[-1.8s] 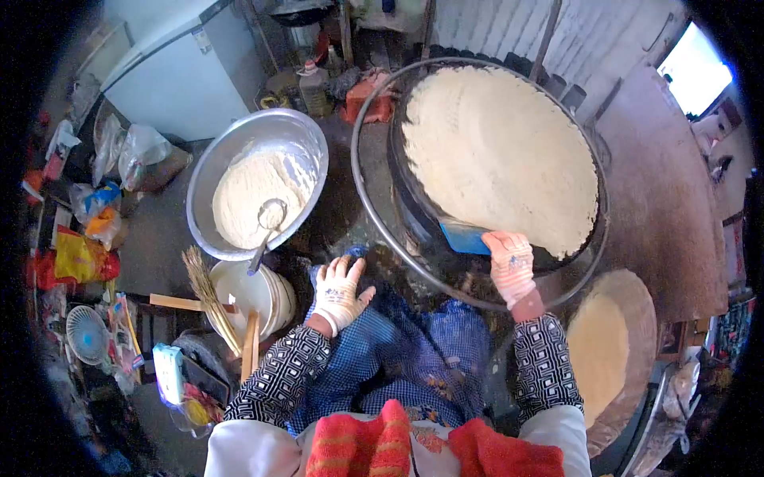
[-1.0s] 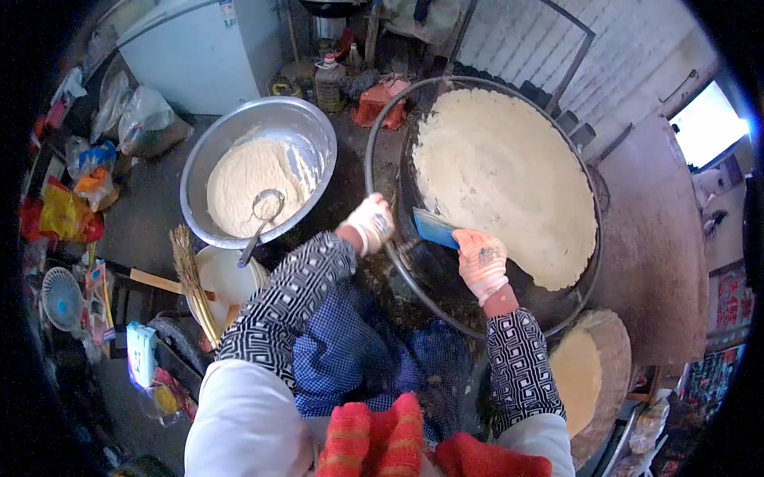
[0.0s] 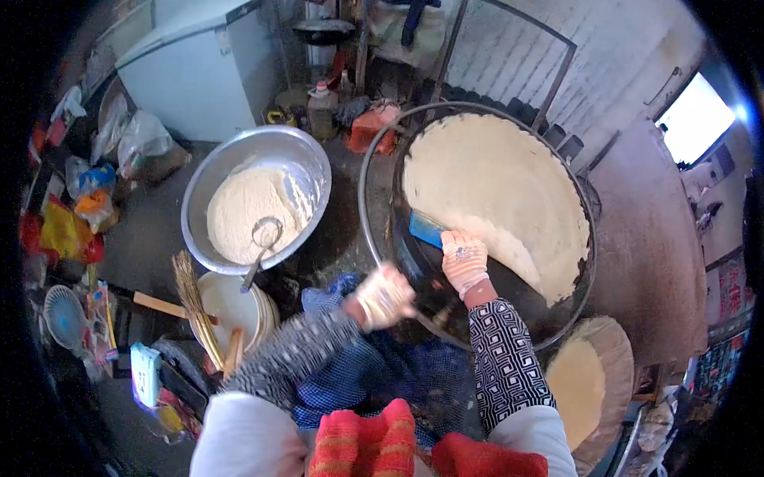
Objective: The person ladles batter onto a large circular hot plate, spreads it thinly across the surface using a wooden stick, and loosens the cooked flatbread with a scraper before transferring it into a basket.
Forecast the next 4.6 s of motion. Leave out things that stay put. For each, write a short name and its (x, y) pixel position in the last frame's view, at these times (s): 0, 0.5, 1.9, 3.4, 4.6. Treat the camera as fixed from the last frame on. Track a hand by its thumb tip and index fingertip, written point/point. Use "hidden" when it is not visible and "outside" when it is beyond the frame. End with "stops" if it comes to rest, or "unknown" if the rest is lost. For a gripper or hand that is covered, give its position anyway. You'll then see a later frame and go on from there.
blue scraper: (426, 229) (430, 224) (442, 222) (503, 246) outside
large cooked flatbread: (499, 198) (520, 211) (518, 229) (533, 249) (519, 348)
round rotating hot plate with ring rail: (487, 217) (495, 227) (469, 274) stops
left hand: (411, 313)/(399, 297) (384, 300)/(379, 295) (364, 347)/(356, 320) (375, 417)/(379, 405) (409, 472)/(414, 466)
right hand: (449, 249)/(446, 239) (447, 245)/(449, 235) (457, 240)/(459, 235) (508, 259)/(511, 252) outside

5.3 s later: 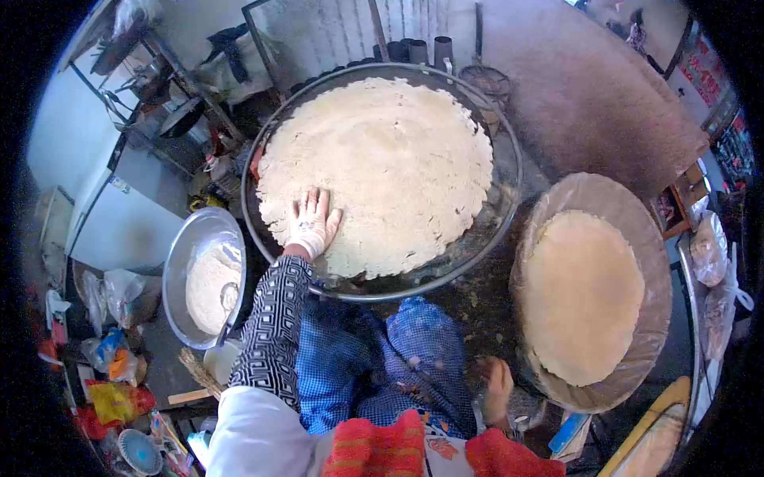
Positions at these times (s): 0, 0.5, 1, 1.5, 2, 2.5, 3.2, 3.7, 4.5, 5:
large cooked flatbread: (375, 174) (384, 184) (570, 251) (612, 268) (589, 296) (580, 222) stops
round rotating hot plate with ring rail: (380, 176) (380, 176) (377, 167) (374, 164) (367, 164) (370, 165) (386, 129) stops
wooden spreading stick: (205, 348) (205, 348) (205, 348) (205, 348) (205, 348) (205, 348) (205, 348) (242, 347) (255, 214) (257, 198)
metal ladle with blue handle: (228, 312) (228, 312) (228, 312) (228, 312) (228, 312) (228, 312) (228, 312) (228, 312) (252, 284) (250, 274)
left hand: (338, 213)/(323, 191) (352, 253)/(345, 233) (387, 305)/(380, 288) (369, 307)/(367, 283) (326, 304)/(315, 288) (465, 305)/(454, 288) (392, 344)/(395, 333) (281, 367)/(283, 364) (248, 293)/(253, 298) (241, 305)/(238, 290)
right hand: (496, 365)/(491, 360) (478, 237)/(474, 235) (668, 216)/(672, 221) (591, 276)/(595, 265) (537, 298)/(535, 298) (535, 292)/(539, 297) (282, 383)/(288, 376) (320, 332)/(328, 336) (334, 300)/(331, 297) (329, 296)/(327, 295)

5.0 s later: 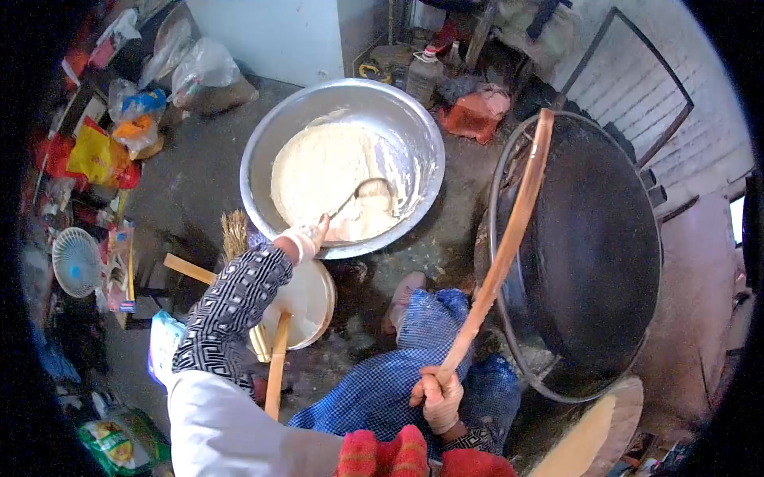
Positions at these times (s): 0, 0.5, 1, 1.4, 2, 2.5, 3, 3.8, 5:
wooden spreading stick: (506, 253) (482, 254) (599, 348) (635, 350) (643, 347) (645, 383) (600, 346) (609, 339) (616, 359)
metal ladle with blue handle: (352, 199) (397, 237) (303, 266) (544, 289) (593, 338) (392, 219) (310, 254) stops
left hand: (316, 236)/(328, 216) (386, 266)/(389, 268) (296, 296)/(296, 301) (476, 396)/(476, 345) (535, 350)/(572, 350) (373, 298)/(375, 266) (469, 353)/(468, 347) (505, 372)/(520, 350) (494, 345)/(503, 320)
right hand: (426, 378)/(424, 372) (421, 379)/(420, 370) (531, 412)/(520, 414) (582, 377)/(581, 378) (588, 376)/(590, 379) (585, 419)/(582, 419) (572, 401)/(572, 402) (587, 383)/(589, 386) (587, 397)/(587, 399)

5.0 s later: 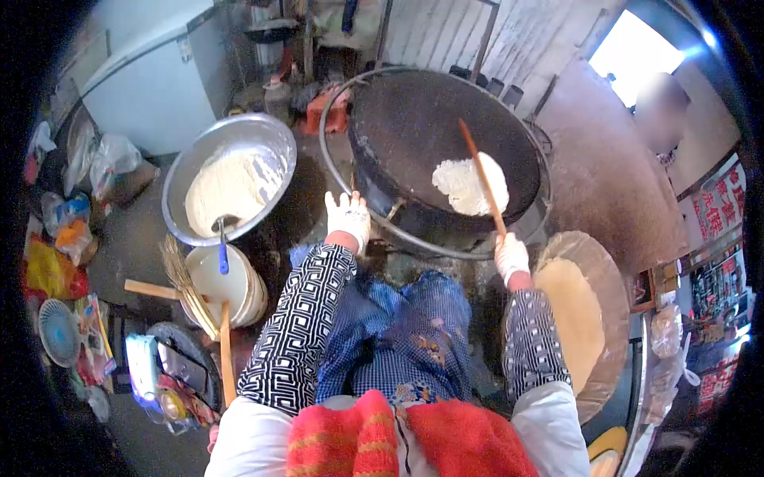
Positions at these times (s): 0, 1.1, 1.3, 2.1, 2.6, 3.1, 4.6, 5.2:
wooden spreading stick: (483, 181) (496, 180) (467, 189) (495, 181) (489, 183) (494, 179) (507, 191) (502, 205)
left hand: (361, 213)/(362, 197) (403, 241)/(396, 217) (400, 235)/(390, 213) (422, 255)/(418, 233) (402, 238)/(403, 220) (390, 230)/(384, 209) (397, 246)/(390, 221) (431, 274)/(431, 252)
right hand: (499, 237)/(505, 242) (514, 234)/(519, 240) (498, 248)/(506, 251) (512, 233)/(517, 241) (509, 241)/(515, 244) (513, 235)/(517, 241) (518, 241)/(520, 246) (511, 246)/(515, 252)

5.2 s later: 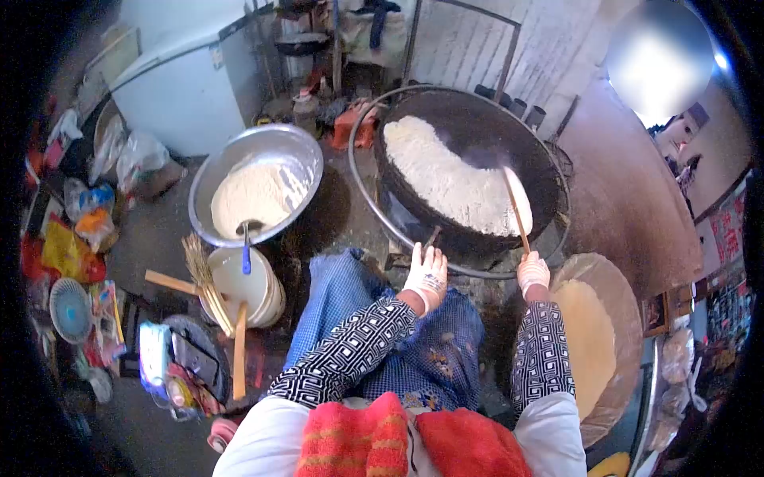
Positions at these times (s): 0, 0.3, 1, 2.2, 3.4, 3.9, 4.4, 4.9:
round rotating hot plate with ring rail: (468, 167) (459, 172) (459, 172) (483, 169) (494, 187) (487, 194) (493, 206) (498, 219)
wooden spreading stick: (516, 211) (511, 208) (510, 202) (519, 215) (509, 216) (534, 232) (521, 246) (537, 247)
left hand: (439, 278)/(440, 256) (427, 266)/(430, 247) (398, 246)/(400, 229) (414, 256)/(418, 244) (437, 275)/(440, 255) (423, 263)/(423, 247) (413, 256)/(412, 239) (458, 316)/(462, 297)
right hand: (525, 253)/(529, 260) (525, 263)/(530, 269) (524, 256)/(532, 259) (526, 260)/(529, 266) (537, 270)/(541, 273) (548, 278)/(551, 282) (536, 295)/(541, 298) (543, 297)/(548, 301)

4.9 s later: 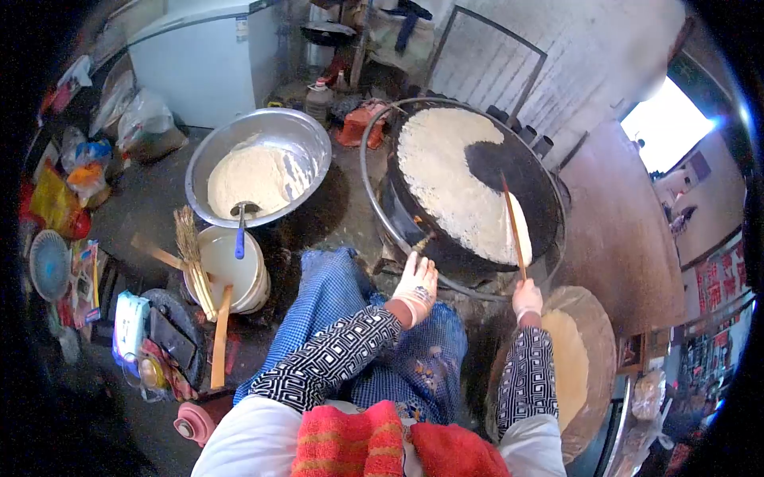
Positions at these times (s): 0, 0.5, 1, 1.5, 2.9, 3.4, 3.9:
round rotating hot plate with ring rail: (475, 188) (477, 192) (486, 196) (483, 197) (470, 215) (472, 215) (487, 219)
wooden spreading stick: (514, 229) (499, 235) (513, 234) (504, 244) (507, 243) (505, 253) (508, 253)
left hand: (429, 288)/(433, 269) (409, 271)/(413, 251) (396, 259)/(394, 234) (427, 295)/(430, 268) (388, 256)/(390, 239) (413, 287)/(417, 271) (404, 275)/(406, 259)
right hand: (520, 281)/(525, 287) (510, 294)/(517, 296) (517, 284)/(522, 286) (508, 293)/(512, 297) (510, 294)/(514, 299) (509, 302)/(515, 305) (514, 301)/(515, 304)

